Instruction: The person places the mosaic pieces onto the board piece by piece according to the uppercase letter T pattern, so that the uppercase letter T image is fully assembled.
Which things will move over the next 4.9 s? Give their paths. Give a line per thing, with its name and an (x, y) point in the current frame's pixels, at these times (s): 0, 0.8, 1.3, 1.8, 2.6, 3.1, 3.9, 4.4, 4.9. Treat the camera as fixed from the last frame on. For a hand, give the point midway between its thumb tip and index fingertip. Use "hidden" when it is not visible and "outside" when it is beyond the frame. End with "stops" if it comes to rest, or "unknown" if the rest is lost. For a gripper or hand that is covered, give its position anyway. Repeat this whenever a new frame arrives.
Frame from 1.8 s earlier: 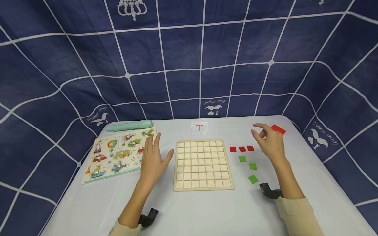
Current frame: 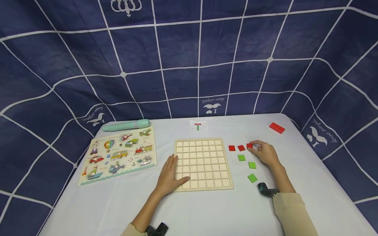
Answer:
red square tile: (250, 146) (224, 151) (207, 148) stops
red square tile: (241, 148) (241, 148) (241, 148) (241, 148) (241, 148) (241, 148) (241, 149) (245, 149) (227, 150)
right hand: (249, 148) (222, 154) (204, 150) (203, 150) (225, 150) (242, 149) (242, 150) (246, 151) (227, 152)

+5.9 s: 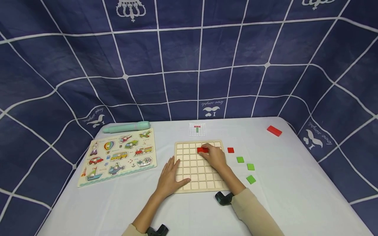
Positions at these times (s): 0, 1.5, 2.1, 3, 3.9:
right hand: (198, 151) (219, 149) (229, 150) unknown

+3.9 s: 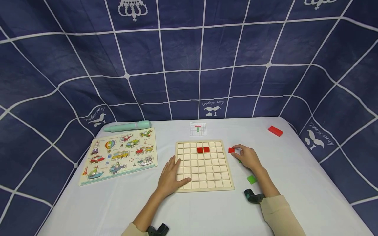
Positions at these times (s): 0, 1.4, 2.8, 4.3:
red square tile: (232, 150) (196, 153) (194, 151) (194, 151)
right hand: (232, 152) (194, 154) (200, 156) (242, 160)

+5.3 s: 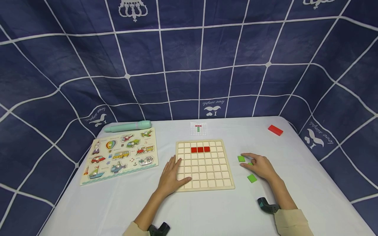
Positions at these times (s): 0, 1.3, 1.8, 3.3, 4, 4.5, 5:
green square tile: (241, 159) (231, 160) (210, 159) (201, 156) stops
right hand: (241, 162) (230, 163) (209, 161) (200, 157) (207, 158) (240, 166) (252, 169)

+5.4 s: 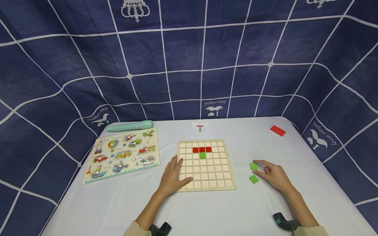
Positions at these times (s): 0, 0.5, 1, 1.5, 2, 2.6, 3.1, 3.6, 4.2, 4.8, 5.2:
green square tile: (253, 166) (253, 166) (253, 166) (253, 166) (253, 165) (236, 163) (210, 162) (203, 160) stops

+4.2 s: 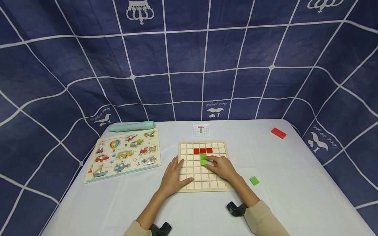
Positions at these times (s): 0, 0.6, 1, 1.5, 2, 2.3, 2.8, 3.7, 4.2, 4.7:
green square tile: (254, 181) (254, 181) (254, 181) (254, 181) (254, 181) (254, 181) (256, 180) (258, 179) (245, 171) (213, 167)
right hand: (202, 164) (205, 166) (221, 175) (249, 181) (253, 182) (253, 183) (255, 184) (258, 183) (244, 174) (211, 170)

